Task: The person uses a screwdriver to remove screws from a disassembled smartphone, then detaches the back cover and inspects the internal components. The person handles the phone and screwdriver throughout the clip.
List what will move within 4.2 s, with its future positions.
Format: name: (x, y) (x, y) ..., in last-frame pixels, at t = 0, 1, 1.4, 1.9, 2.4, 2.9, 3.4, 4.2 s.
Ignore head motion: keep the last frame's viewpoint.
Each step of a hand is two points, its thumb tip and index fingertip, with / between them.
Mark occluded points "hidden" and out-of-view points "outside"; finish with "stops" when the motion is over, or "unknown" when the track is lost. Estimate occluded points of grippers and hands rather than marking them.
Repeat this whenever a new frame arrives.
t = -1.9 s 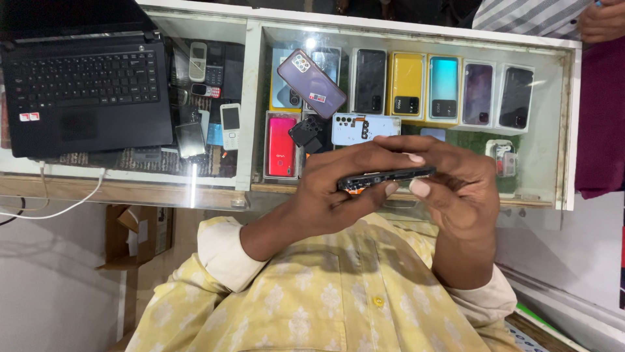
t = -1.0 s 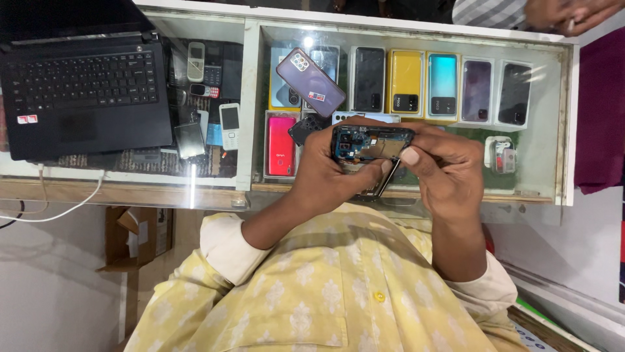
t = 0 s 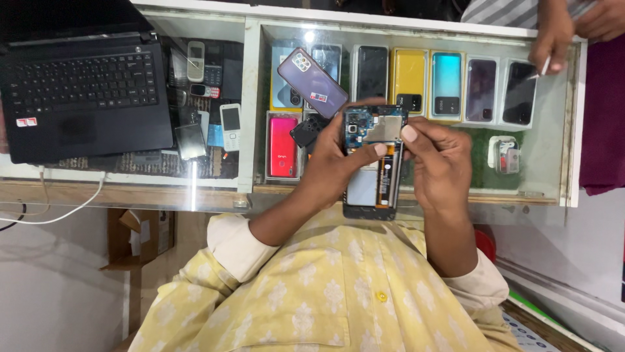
disassembled black smartphone: (373, 161) (385, 167) (386, 167) (387, 167) (388, 168) (388, 167) (386, 169) (390, 172)
left hand: (383, 150)/(378, 108) (382, 161)/(385, 130) (383, 166)/(383, 126) (382, 165)/(384, 125) (383, 166)/(389, 132) (382, 163)/(388, 129) (381, 169)/(389, 136) (385, 172)/(394, 138)
right hand: (409, 131)/(403, 122) (424, 145)/(418, 132) (424, 145)/(418, 132) (422, 152)/(417, 141) (423, 153)/(417, 145) (423, 152)/(416, 145) (423, 157)/(417, 144) (428, 156)/(420, 156)

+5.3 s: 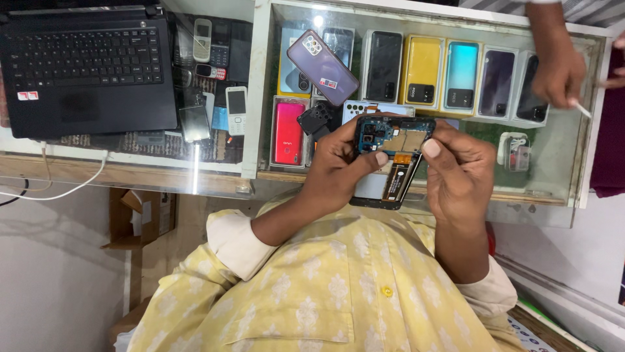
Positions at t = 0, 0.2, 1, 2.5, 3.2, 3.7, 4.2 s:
disassembled black smartphone: (391, 161) (388, 161) (378, 160) (358, 152) (360, 157) (368, 163) (369, 165)
left hand: (386, 156)/(393, 125) (381, 150)/(388, 124) (375, 137)/(382, 127) (354, 130)/(359, 114) (356, 134)/(358, 127) (372, 149)/(373, 135) (380, 154)/(377, 135)
right hand: (428, 146)/(421, 137) (427, 141)/(421, 128) (412, 127)/(406, 117) (422, 175)/(424, 175) (427, 195)/(435, 204) (414, 178)/(400, 173) (375, 202)/(372, 202)

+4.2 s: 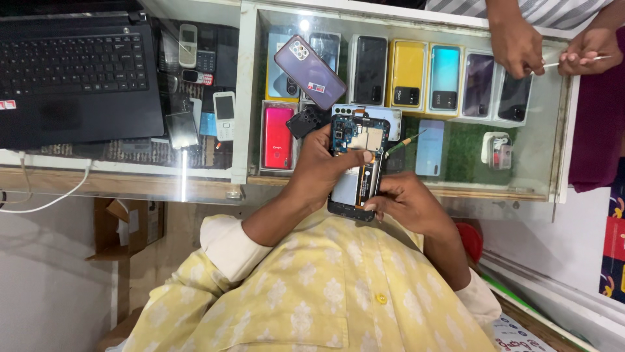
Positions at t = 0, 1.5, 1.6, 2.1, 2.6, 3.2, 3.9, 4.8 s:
disassembled black smartphone: (357, 167) (375, 187) (370, 184) (362, 184) (344, 189) (289, 190) (287, 184) (296, 182)
left hand: (368, 156)/(365, 137) (349, 141)/(374, 137) (357, 147)/(368, 139) (351, 145)/(353, 146) (306, 150)/(340, 117) (233, 164)/(281, 121) (227, 150)/(291, 135) (240, 150)/(298, 134)
right hand: (365, 203)/(362, 204) (404, 197)/(382, 210) (397, 187)/(365, 191) (385, 194)/(368, 143) (376, 195)/(363, 150) (391, 141)/(396, 126) (377, 148)/(393, 109) (388, 136)/(391, 130)

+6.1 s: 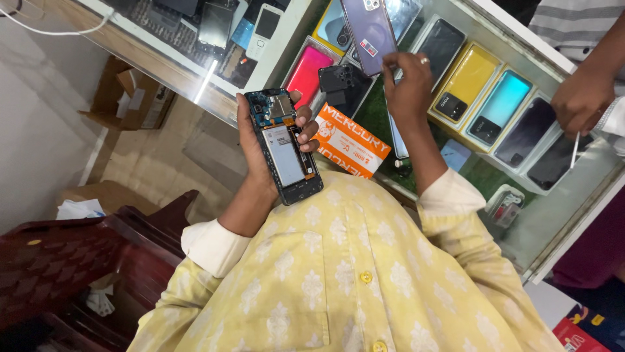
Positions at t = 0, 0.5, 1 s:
light blue phone back cover: (397, 132) (402, 115) (403, 114)
left hand: (235, 97)/(297, 97) (245, 92)/(311, 97) (240, 93)/(305, 98)
right hand: (386, 68)/(390, 62) (412, 130)/(417, 125) (398, 127)/(404, 128)

